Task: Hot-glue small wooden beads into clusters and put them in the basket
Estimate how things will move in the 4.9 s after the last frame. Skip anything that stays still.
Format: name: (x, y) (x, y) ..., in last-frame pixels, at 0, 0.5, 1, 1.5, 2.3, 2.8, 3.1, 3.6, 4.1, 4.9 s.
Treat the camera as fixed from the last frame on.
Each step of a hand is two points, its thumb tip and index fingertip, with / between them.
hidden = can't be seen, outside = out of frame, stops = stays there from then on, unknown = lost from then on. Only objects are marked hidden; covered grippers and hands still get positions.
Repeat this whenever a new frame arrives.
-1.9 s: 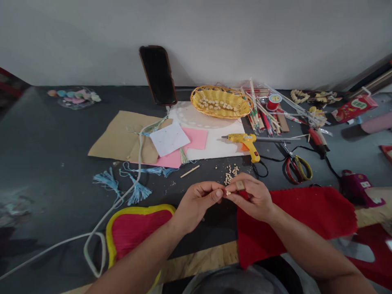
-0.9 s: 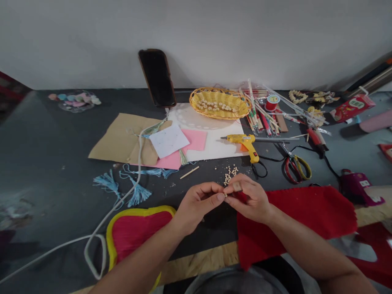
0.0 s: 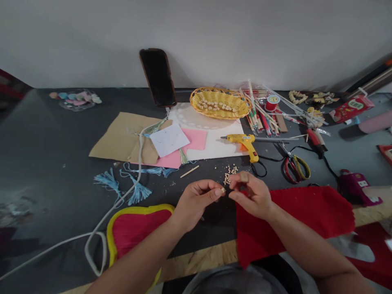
yellow hot glue gun: (245, 141) (245, 141) (248, 143) (270, 135) (256, 176) stops
wooden bead cluster: (223, 190) (212, 178) (217, 182) (216, 182) stops
left hand: (223, 190)/(221, 192) (213, 180)/(212, 181) (218, 184)/(216, 184) (217, 184)/(215, 184) (213, 179)/(213, 183) stops
right hand: (233, 192)/(231, 180) (333, 162)/(331, 156) (247, 150)/(254, 149) (265, 148)/(266, 142) (264, 187)/(248, 192) (258, 189)/(249, 197) (258, 189)/(249, 196) (258, 189)/(251, 198) (258, 190)/(250, 196) (258, 190)/(248, 192)

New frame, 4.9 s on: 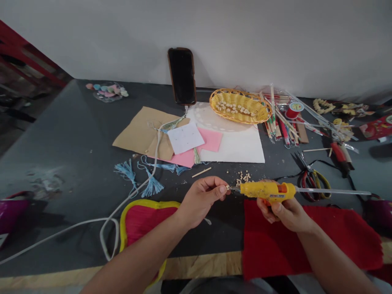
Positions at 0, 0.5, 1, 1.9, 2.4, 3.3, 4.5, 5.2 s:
yellow hot glue gun: (272, 192) (271, 192) (273, 192) (266, 146) (256, 144) stops
wooden bead cluster: (228, 187) (227, 187) (227, 187) (225, 183) (227, 186) (225, 182) (232, 193) (234, 197)
small wooden bead: hidden hidden hidden hidden hidden hidden (243, 192) (236, 196)
left hand: (229, 187)/(227, 191) (229, 187)/(227, 190) (229, 187)/(227, 190) (225, 184)/(224, 186) (227, 188)/(227, 189) (226, 186)/(223, 186) (234, 195)/(231, 195) (236, 199)/(232, 200)
right hand: (274, 204)/(262, 203) (274, 204)/(257, 190) (274, 205)/(258, 192) (267, 145)/(263, 148) (247, 179)/(240, 164) unknown

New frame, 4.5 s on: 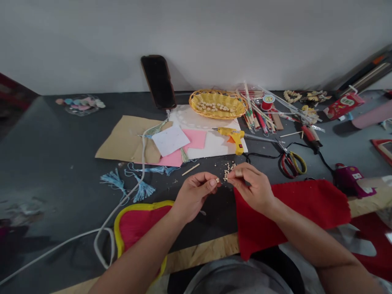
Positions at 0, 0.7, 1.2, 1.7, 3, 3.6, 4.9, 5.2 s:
wooden bead cluster: (217, 180) (220, 183) (221, 185) (222, 186) (225, 190) stops
left hand: (219, 181)/(218, 182) (221, 183)/(220, 186) (222, 184)/(220, 186) (222, 186)/(220, 188) (226, 189)/(223, 192) stops
right hand: (232, 178)/(229, 181) (225, 182)/(222, 185) (227, 183)/(224, 186) (227, 185)/(225, 189) (225, 195)/(223, 188) (226, 193)/(223, 187) stops

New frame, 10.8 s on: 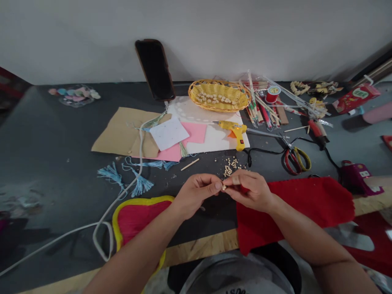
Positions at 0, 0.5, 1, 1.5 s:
wooden bead cluster: (224, 188) (222, 185) (220, 180) (219, 181)
left hand: (225, 184)/(222, 192) (224, 185)/(221, 189) (222, 180)/(220, 183) (221, 182)/(219, 184)
right hand: (226, 190)/(224, 186) (233, 183)/(226, 178) (266, 160)/(261, 154) (239, 143)/(244, 142)

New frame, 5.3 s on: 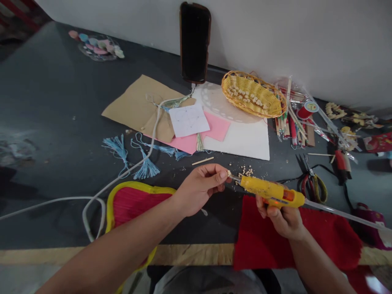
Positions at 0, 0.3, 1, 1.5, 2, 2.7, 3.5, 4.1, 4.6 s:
yellow hot glue gun: hidden (278, 191) (262, 134) stops
wooden bead cluster: (229, 173) (227, 170) (227, 170) (228, 169) (229, 170) (236, 184) (239, 188) (240, 192) (240, 199)
left hand: (229, 173)/(226, 177) (228, 170)/(224, 176) (230, 173)/(224, 174) (230, 173)/(224, 172) (232, 175)/(224, 174) (239, 186)/(234, 188) (243, 191)/(237, 192) (244, 194)/(237, 194) (244, 199)/(235, 201)

